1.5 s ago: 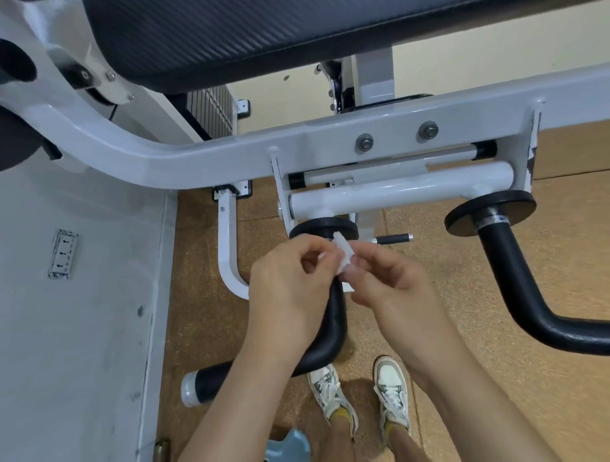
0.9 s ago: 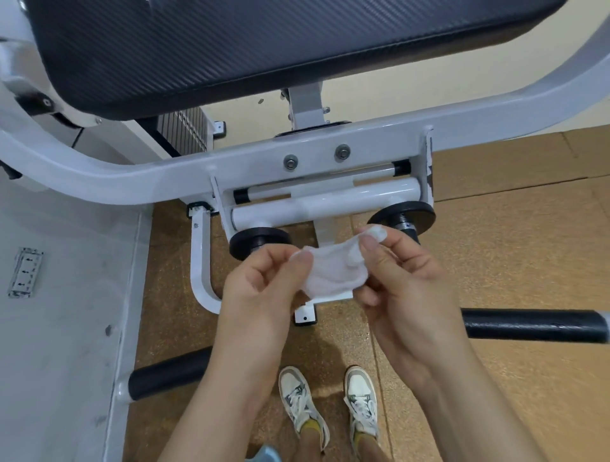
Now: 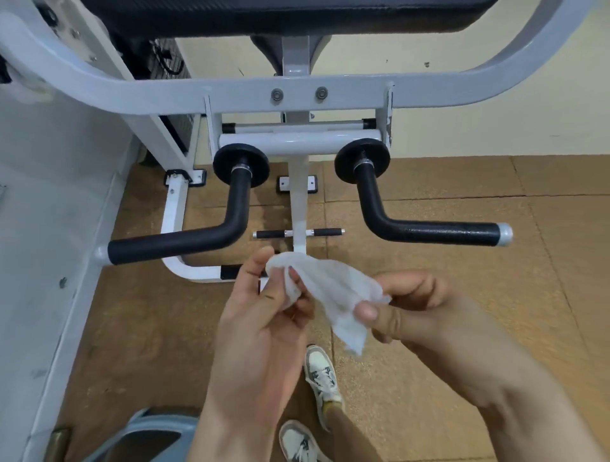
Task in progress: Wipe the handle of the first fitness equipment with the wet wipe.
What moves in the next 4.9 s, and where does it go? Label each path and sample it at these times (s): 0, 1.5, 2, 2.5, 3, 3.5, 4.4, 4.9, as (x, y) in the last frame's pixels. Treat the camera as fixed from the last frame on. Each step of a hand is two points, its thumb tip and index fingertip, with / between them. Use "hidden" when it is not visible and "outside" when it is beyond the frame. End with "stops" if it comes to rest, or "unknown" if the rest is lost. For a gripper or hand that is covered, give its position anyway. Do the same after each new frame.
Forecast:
white wet wipe: (332, 292) (392, 211) (423, 224) (432, 220) (446, 216) (463, 231) (371, 203) (364, 184)
left hand: (285, 271)/(287, 249) (393, 229)/(409, 211) (396, 233)/(411, 221) (439, 229)/(438, 218) (448, 230)/(448, 217) (422, 228)/(432, 216) (365, 203)/(365, 194) (371, 209)/(371, 186)
right hand: (357, 315)/(346, 319) (398, 233)/(396, 214) (448, 225)/(441, 220) (446, 241)/(437, 226) (480, 228)/(453, 221) (489, 244)/(473, 221) (378, 198)/(376, 210) (373, 178)/(370, 182)

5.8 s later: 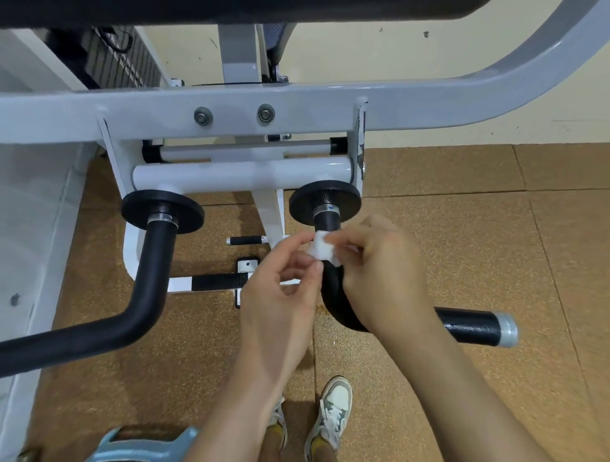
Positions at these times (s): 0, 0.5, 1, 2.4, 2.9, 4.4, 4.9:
white wet wipe: (324, 248) (328, 219) (319, 223) (313, 225) (317, 259) (346, 332) (388, 344)
left hand: (320, 262)/(324, 231) (334, 230)/(331, 199) (313, 211)/(318, 213) (315, 222)/(325, 221) (318, 257)/(329, 272) (335, 330)/(347, 329) (385, 337)/(378, 341)
right hand: (340, 243)/(322, 236) (334, 217)/(334, 213) (348, 266)/(329, 257) (338, 345)/(312, 340) (293, 323)/(292, 295) (330, 330)/(330, 302) (377, 344)/(361, 333)

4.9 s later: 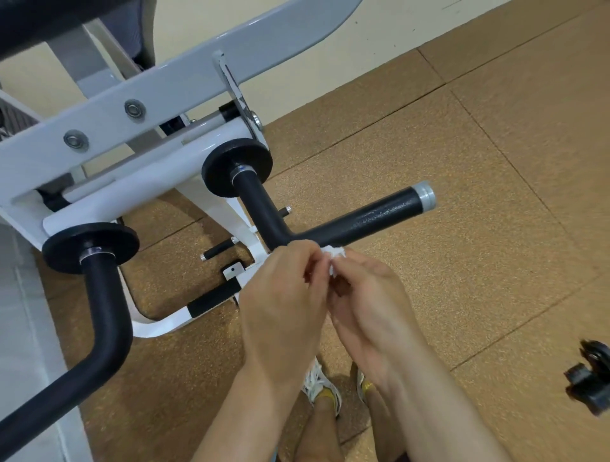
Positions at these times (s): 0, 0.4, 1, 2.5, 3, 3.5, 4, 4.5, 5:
white wet wipe: (333, 254) (368, 242) (393, 228) (350, 213) (325, 218) (287, 211) (269, 186) (267, 179) (264, 175)
left hand: (328, 249)/(323, 255) (322, 271)/(327, 233) (359, 249)/(366, 221) (299, 235)/(288, 202) (284, 217)/(249, 185) (279, 220)/(254, 189) (251, 177)/(239, 161) stops
right hand: (327, 260)/(305, 257) (362, 240)/(348, 231) (386, 232)/(375, 223) (327, 214)/(321, 225) (319, 220)/(311, 231) (285, 211)/(270, 210) (262, 184)/(261, 183) (260, 188)/(254, 177) (260, 176)/(254, 175)

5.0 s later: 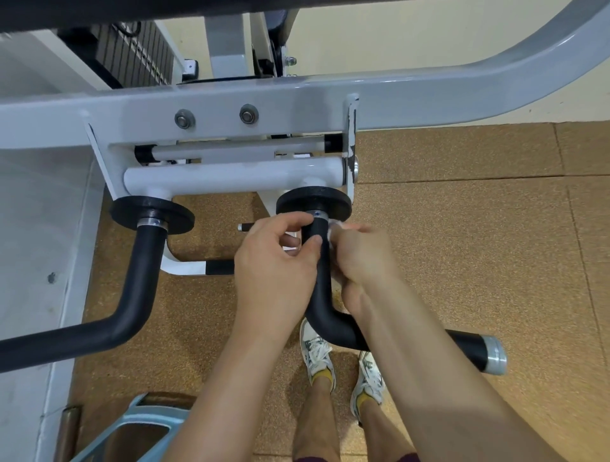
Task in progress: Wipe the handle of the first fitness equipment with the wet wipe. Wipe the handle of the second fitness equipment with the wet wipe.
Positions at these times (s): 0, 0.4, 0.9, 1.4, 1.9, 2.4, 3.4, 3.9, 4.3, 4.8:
white wet wipe: (334, 229) (334, 234) (411, 247) hidden hidden hidden hidden hidden hidden hidden
left hand: (317, 233)/(316, 214) (317, 235)/(318, 213) (395, 232)/(405, 227) unknown
right hand: (330, 226)/(325, 225) (328, 235)/(320, 235) (412, 254)/(389, 228) unknown

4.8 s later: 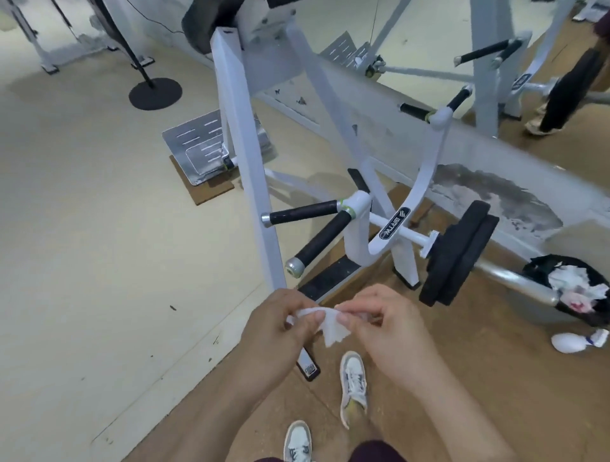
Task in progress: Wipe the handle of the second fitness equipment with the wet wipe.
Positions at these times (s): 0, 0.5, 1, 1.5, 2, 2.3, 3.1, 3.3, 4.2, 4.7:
white wet wipe: (330, 322) (312, 248) (293, 259) (301, 247) (299, 254) (316, 254) (324, 244) (311, 242) (305, 241) (322, 231)
left hand: (321, 309)/(325, 320) (306, 260)/(312, 254) (291, 253)/(293, 242) (304, 253)/(300, 244) (304, 251)/(303, 247) (309, 245)/(310, 249) (317, 244)/(323, 239) (318, 245)/(306, 233) (300, 250)/(300, 226) (307, 246)/(312, 218)
right hand: (339, 313)/(333, 307) (316, 243)/(315, 238) (296, 246)/(289, 247) (304, 248)/(300, 244) (309, 258)/(303, 252) (323, 253)/(317, 241) (328, 246)/(313, 232) (322, 245)/(309, 227) (317, 236)/(308, 239) (333, 228)/(326, 224)

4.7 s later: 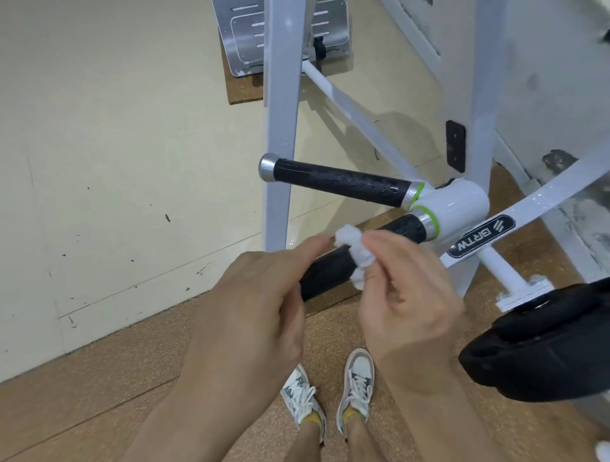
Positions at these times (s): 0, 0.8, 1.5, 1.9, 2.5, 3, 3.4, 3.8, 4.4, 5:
white wet wipe: (355, 251) (386, 239) (414, 226) (407, 217) (442, 222) (443, 221) (414, 195) (401, 206) (382, 225) (346, 238)
left hand: (299, 287)/(336, 229) (383, 268)/(379, 236) (384, 261)/(399, 216) (410, 248)/(418, 216) (416, 230)/(413, 244) (437, 231)/(425, 234) (420, 195)/(416, 196) (414, 193)/(409, 210) (391, 216)/(352, 229) (344, 231)/(322, 251)
right hand: (381, 256)/(369, 240) (409, 250)/(401, 231) (429, 235)/(419, 219) (424, 234)/(416, 212) (447, 238)/(461, 213) (445, 244)/(448, 219) (450, 252)/(433, 225) (440, 267)/(423, 236) (396, 277)/(413, 228) (371, 286)/(384, 239)

